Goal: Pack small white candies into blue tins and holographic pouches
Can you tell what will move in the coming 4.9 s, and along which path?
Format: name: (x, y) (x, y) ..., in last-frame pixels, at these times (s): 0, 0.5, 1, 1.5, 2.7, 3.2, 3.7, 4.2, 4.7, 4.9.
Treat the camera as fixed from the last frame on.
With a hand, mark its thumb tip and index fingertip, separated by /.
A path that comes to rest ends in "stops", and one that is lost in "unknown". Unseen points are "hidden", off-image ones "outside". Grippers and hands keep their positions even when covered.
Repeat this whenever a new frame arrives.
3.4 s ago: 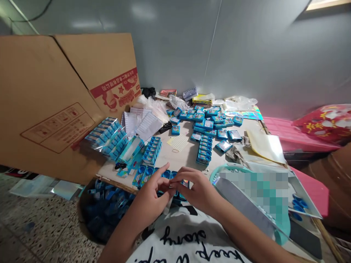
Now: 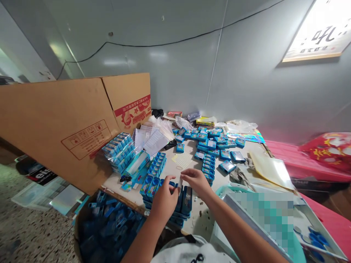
holographic sticker sheet: (250, 223) (250, 223) (250, 223) (243, 214) (255, 224) (288, 231) hidden hidden hidden hidden
small holographic sticker: (180, 183) (179, 188) (178, 189) hidden hidden hidden (180, 194) stops
small holographic sticker: hidden hidden hidden hidden (221, 224) (186, 190) (170, 187) (168, 187) (176, 191) (175, 190)
left hand: (177, 188)/(176, 179) (177, 192)/(176, 188) (179, 188)/(183, 182) unknown
right hand: (180, 176)/(181, 175) (179, 179)/(179, 179) (185, 184)/(183, 182) (249, 228)/(247, 229) (258, 240)/(256, 225) (215, 198)/(208, 183) (177, 180)/(172, 178) (172, 182)/(166, 179) (170, 184)/(168, 188) (178, 187)/(177, 186)

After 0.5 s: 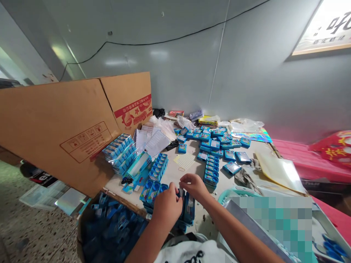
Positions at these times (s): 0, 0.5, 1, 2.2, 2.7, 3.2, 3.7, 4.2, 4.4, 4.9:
holographic sticker sheet: (255, 230) (255, 230) (249, 220) (262, 232) (304, 248) hidden hidden hidden hidden (241, 222)
small holographic sticker: (180, 191) (180, 193) hidden hidden hidden (182, 198) stops
small holographic sticker: hidden hidden hidden (226, 229) (188, 195) (172, 190) (170, 189) (178, 194) (176, 193) (172, 195)
left hand: (178, 198)/(177, 193) (181, 193)/(185, 186) unknown
right hand: (180, 183)/(180, 183) (187, 187)/(185, 186) (256, 235)/(254, 236) (266, 248)/(264, 231) (220, 207)/(212, 189) (178, 185)/(173, 183) (173, 186)/(167, 183) (171, 188)/(170, 191) (179, 190)/(179, 190) (242, 219)/(244, 205)

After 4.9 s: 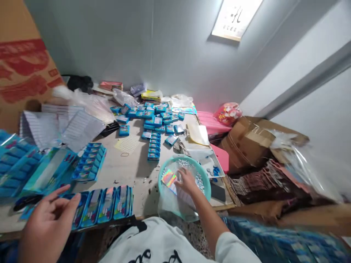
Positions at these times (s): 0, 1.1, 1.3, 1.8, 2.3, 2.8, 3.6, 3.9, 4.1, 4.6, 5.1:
holographic sticker sheet: (175, 184) (163, 192) (135, 224) (82, 241) (182, 194) (172, 214) (192, 185) (192, 184) (192, 184) (188, 185) (184, 183)
small holographic sticker: hidden hidden hidden hidden (92, 191) (104, 191) (96, 195) stops
right hand: (176, 182)/(178, 170) (156, 177)/(153, 176) (127, 191)/(116, 188) (102, 194)/(90, 197) (182, 176)/(182, 180) (71, 228)/(70, 193) (194, 179)/(191, 178) (201, 192)/(198, 189) (201, 190)/(199, 184) (196, 185)/(196, 180) (195, 188)/(194, 180)

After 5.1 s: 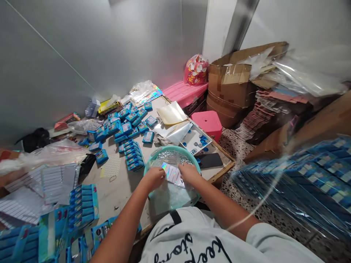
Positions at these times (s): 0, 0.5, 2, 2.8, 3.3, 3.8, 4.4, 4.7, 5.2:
holographic sticker sheet: (174, 175) (183, 173) (183, 173) (180, 174) (114, 232) outside outside outside outside
small holographic sticker: hidden (99, 224) (90, 249) (77, 256) (77, 256) (77, 256) (77, 256) (77, 256) hidden
left hand: (165, 177)/(165, 179) (80, 230)/(78, 225) outside unknown
right hand: (182, 176)/(180, 168) (109, 215)/(109, 201) outside (168, 176)/(171, 169) (98, 219)/(95, 218) outside outside (45, 240)/(64, 236) outside

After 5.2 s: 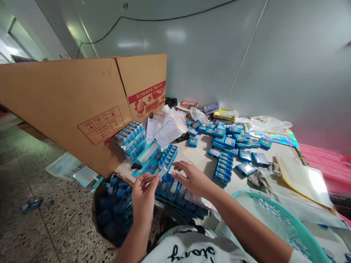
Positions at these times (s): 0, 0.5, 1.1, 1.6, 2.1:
holographic sticker sheet: (206, 201) (206, 201) (206, 201) (206, 201) (200, 180)
left hand: (157, 176)/(149, 174) (165, 176)/(162, 172) (164, 178)/(163, 175) (192, 182)/(189, 173) (185, 185)/(192, 183)

